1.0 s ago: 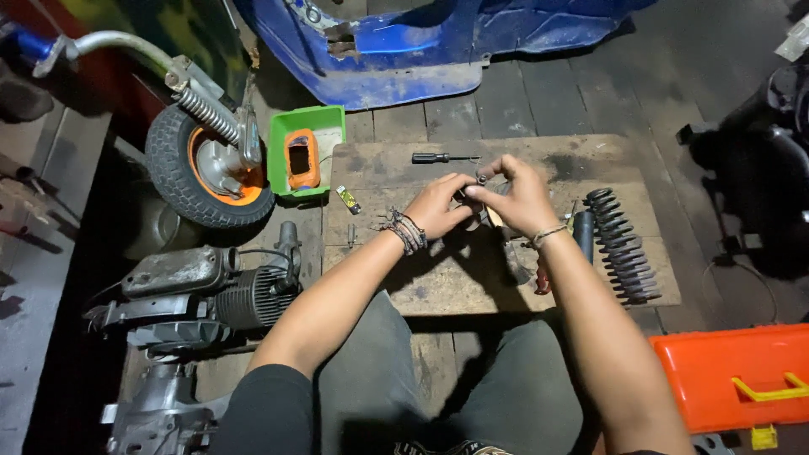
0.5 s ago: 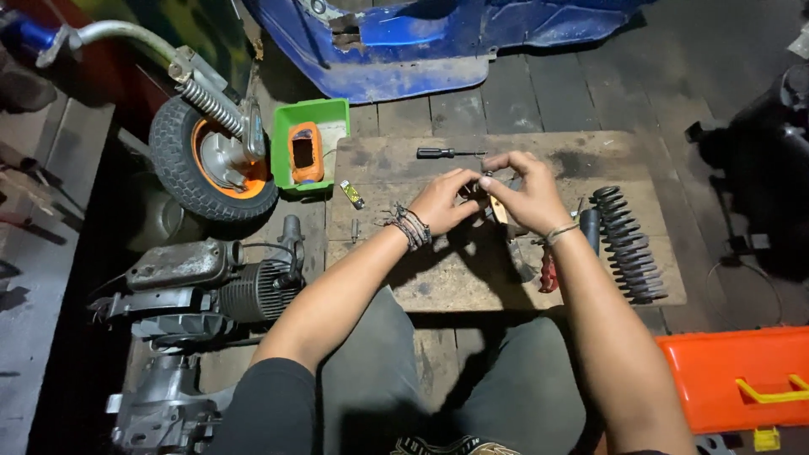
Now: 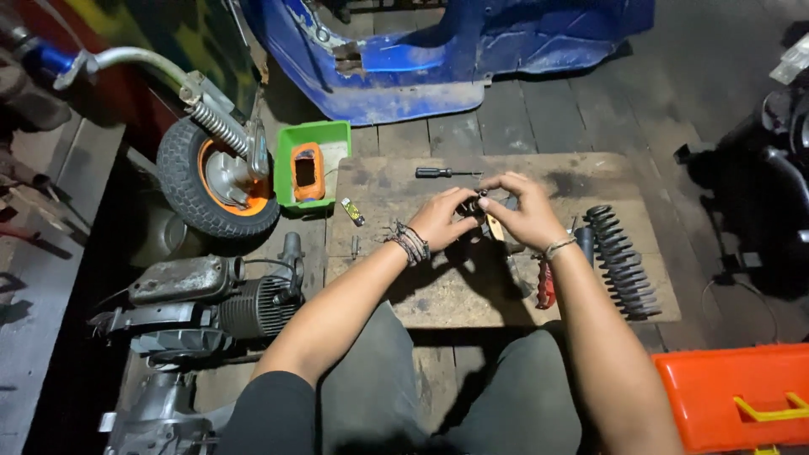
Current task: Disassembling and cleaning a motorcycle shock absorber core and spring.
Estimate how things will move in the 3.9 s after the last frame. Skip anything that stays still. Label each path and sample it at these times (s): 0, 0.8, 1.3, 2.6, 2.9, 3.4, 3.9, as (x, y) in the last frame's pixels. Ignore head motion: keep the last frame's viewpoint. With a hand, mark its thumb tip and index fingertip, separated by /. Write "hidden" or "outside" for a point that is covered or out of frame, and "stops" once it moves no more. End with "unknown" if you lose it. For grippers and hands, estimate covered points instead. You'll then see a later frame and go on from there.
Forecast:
right hand: (480, 203)/(481, 189) (478, 206)/(481, 188) (492, 207)/(484, 180) (497, 207)/(490, 192) (494, 209)/(485, 189) (491, 212)/(482, 180) (477, 208)/(488, 189)

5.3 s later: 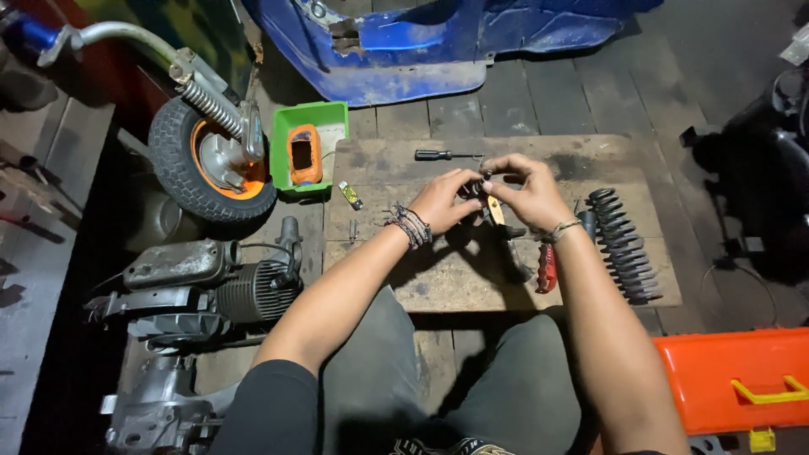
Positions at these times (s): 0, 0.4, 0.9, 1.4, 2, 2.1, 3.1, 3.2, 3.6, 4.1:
shock absorber core: (477, 191) (476, 191) (474, 191) (475, 191) (478, 192) (478, 193) (481, 192) (471, 196) (453, 196) (460, 195)
dark metal shock mount: (511, 233) (511, 233) (511, 233) (511, 233) (511, 233) (511, 233) (511, 233) (511, 233) (507, 234) (519, 169)
left hand: (478, 205)/(480, 180) (477, 204)/(481, 181) (476, 204)/(481, 181) (477, 203)/(481, 182) (478, 203)/(483, 179) (480, 204)/(484, 179) (490, 191)/(485, 169) (481, 185)/(476, 166) (466, 185)/(458, 167) (476, 197)/(470, 176)
right hand: (481, 188)/(482, 169) (479, 190)/(492, 169) (479, 188)/(490, 171) (482, 184)/(485, 170) (484, 186)/(488, 172) (484, 187)/(490, 170) (527, 227)/(527, 220) (521, 225)/(526, 222) (517, 230)/(519, 227) (517, 181)/(529, 171)

